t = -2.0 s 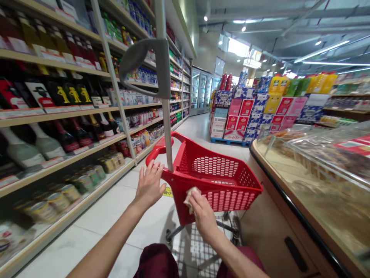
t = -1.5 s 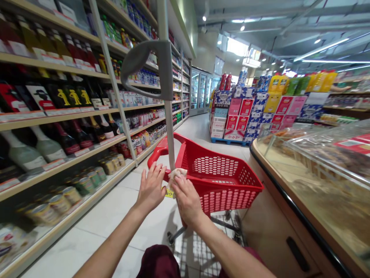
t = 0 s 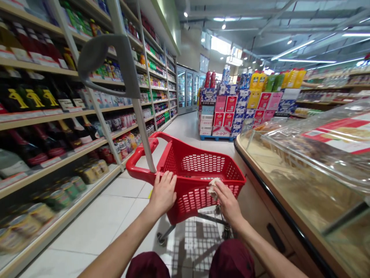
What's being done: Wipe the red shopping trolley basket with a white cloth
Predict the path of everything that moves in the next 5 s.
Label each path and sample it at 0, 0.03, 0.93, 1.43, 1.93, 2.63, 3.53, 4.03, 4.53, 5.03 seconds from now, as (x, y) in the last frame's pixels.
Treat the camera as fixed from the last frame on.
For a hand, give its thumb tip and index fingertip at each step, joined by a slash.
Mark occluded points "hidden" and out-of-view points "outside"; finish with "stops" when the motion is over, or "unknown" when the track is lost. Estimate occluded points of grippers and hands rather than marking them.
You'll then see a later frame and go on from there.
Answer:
red shopping trolley: (194, 179) (194, 179) (196, 181) (190, 181) (192, 186) (190, 209) (197, 203) (198, 207) (196, 218) (186, 208)
white cloth: (214, 188) (215, 188) (240, 205) (233, 182) (160, 177) (157, 132) (185, 153) (218, 195) (236, 203) (221, 196)
left hand: (175, 190)/(179, 177) (175, 190)/(178, 177) (174, 193)/(179, 180) (139, 177)/(138, 165) (145, 185)/(144, 181) (144, 209)/(151, 198) (165, 216)/(160, 205) (195, 216)/(186, 192) (190, 205)/(177, 181) (184, 202)/(179, 181)
right hand: (222, 201)/(214, 193) (223, 201)/(215, 193) (243, 204)/(237, 194) (237, 192)/(234, 179) (164, 186)/(154, 173) (149, 167)/(133, 156) (176, 188)/(159, 180) (220, 212)/(207, 203) (243, 207)/(231, 193) (226, 203)/(219, 185)

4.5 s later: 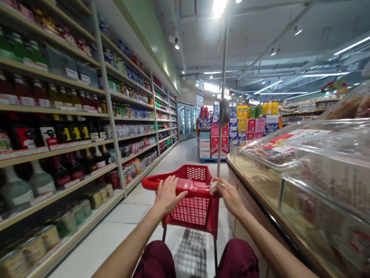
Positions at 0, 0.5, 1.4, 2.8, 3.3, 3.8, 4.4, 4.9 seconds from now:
red shopping trolley: (191, 201) (184, 197) (181, 195) (184, 196) (190, 197) stops
white cloth: (214, 185) (206, 183) (184, 176) (150, 178) (194, 180) (201, 180) (194, 181) (189, 180)
left hand: (186, 190)/(178, 178) (183, 191)/(179, 179) (182, 182)/(185, 179) (149, 182)/(153, 176) (187, 184)/(191, 178) (198, 184)/(201, 177) (190, 185)/(194, 177) (185, 185)/(189, 178)
right hand: (217, 186)/(212, 180) (209, 187)/(204, 177) (205, 188)/(202, 180) (203, 182)/(200, 183) (207, 182)/(204, 183) (207, 182)/(204, 184) (209, 183)/(205, 183) (210, 184)/(207, 184)

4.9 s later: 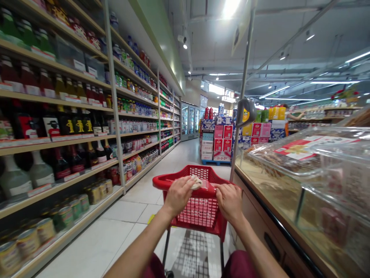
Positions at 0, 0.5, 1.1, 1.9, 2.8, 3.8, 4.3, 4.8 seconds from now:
white cloth: (195, 183) (172, 178) (183, 179) (201, 177) (187, 177) (187, 182) (183, 181) (198, 183)
left hand: (191, 188)/(196, 180) (170, 182)/(173, 175) (180, 183)/(183, 175) (202, 180)/(204, 176) (188, 182)/(191, 176) (182, 186)/(185, 179) (178, 185)/(182, 178) (192, 186)/(197, 181)
right hand: (218, 188)/(214, 188) (222, 189)/(217, 189) (223, 189)/(218, 189) (233, 185)/(230, 175) (226, 183)/(222, 175) (220, 186)/(217, 189) (222, 187)/(218, 190) (224, 187)/(220, 190)

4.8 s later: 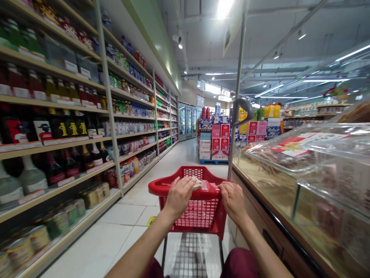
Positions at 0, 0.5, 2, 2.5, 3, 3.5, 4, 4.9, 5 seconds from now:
white cloth: (197, 184) (195, 182) (213, 187) (211, 185) (199, 183) (190, 177) (199, 183) (205, 187) (205, 185)
left hand: (190, 187)/(195, 182) (193, 184)/(197, 178) (206, 188)/(209, 182) (205, 189)/(209, 183) (196, 186)/(199, 179) (191, 181)/(196, 176) (202, 190)/(196, 173) (183, 197)/(182, 180) (182, 196)/(181, 180)
right hand: (222, 187)/(218, 189) (223, 188)/(217, 189) (224, 189)/(217, 187) (224, 189)/(217, 187) (224, 189)/(217, 187) (224, 189)/(218, 188) (206, 182)/(201, 176) (208, 188)/(204, 181) (210, 188)/(206, 181)

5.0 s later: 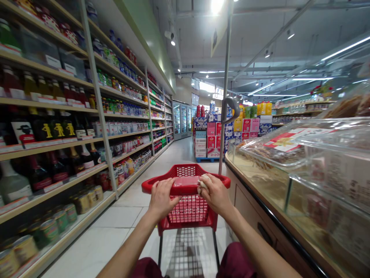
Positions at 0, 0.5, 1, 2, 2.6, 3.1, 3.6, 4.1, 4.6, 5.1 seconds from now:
white cloth: (201, 184) (209, 186) (217, 183) (219, 181) (207, 180) (206, 181) (214, 179) (216, 178) (216, 177) (209, 180)
right hand: (207, 187)/(202, 180) (212, 186)/(208, 180) (220, 185)/(215, 178) (218, 188)/(214, 181) (212, 186)/(207, 179) (211, 188)/(206, 180) (215, 184)/(210, 177) (214, 180)/(210, 175) (216, 181)/(211, 178) (211, 185)/(206, 179)

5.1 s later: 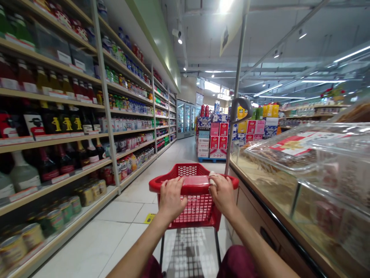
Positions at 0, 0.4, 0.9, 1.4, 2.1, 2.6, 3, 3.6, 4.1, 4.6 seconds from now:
white cloth: (212, 179) (212, 178) (203, 179) (195, 181) (213, 177) (208, 176) (210, 174) (216, 175) (211, 187) (228, 181)
left hand: (184, 195)/(185, 179) (186, 195)/(186, 178) (187, 195)/(187, 179) (189, 195)/(189, 178) (191, 196)/(191, 179) (182, 192)/(181, 185) (181, 190)/(177, 187) (204, 201)/(200, 195) (209, 202)/(200, 189) (207, 200)/(203, 191)
right hand: (214, 185)/(209, 178) (212, 183)/(207, 177) (204, 185)/(199, 179) (199, 187)/(194, 181) (213, 179)/(208, 176) (209, 181)/(204, 177) (210, 178)/(206, 175) (220, 178)/(214, 176) (213, 191)/(206, 189) (233, 183)/(227, 183)

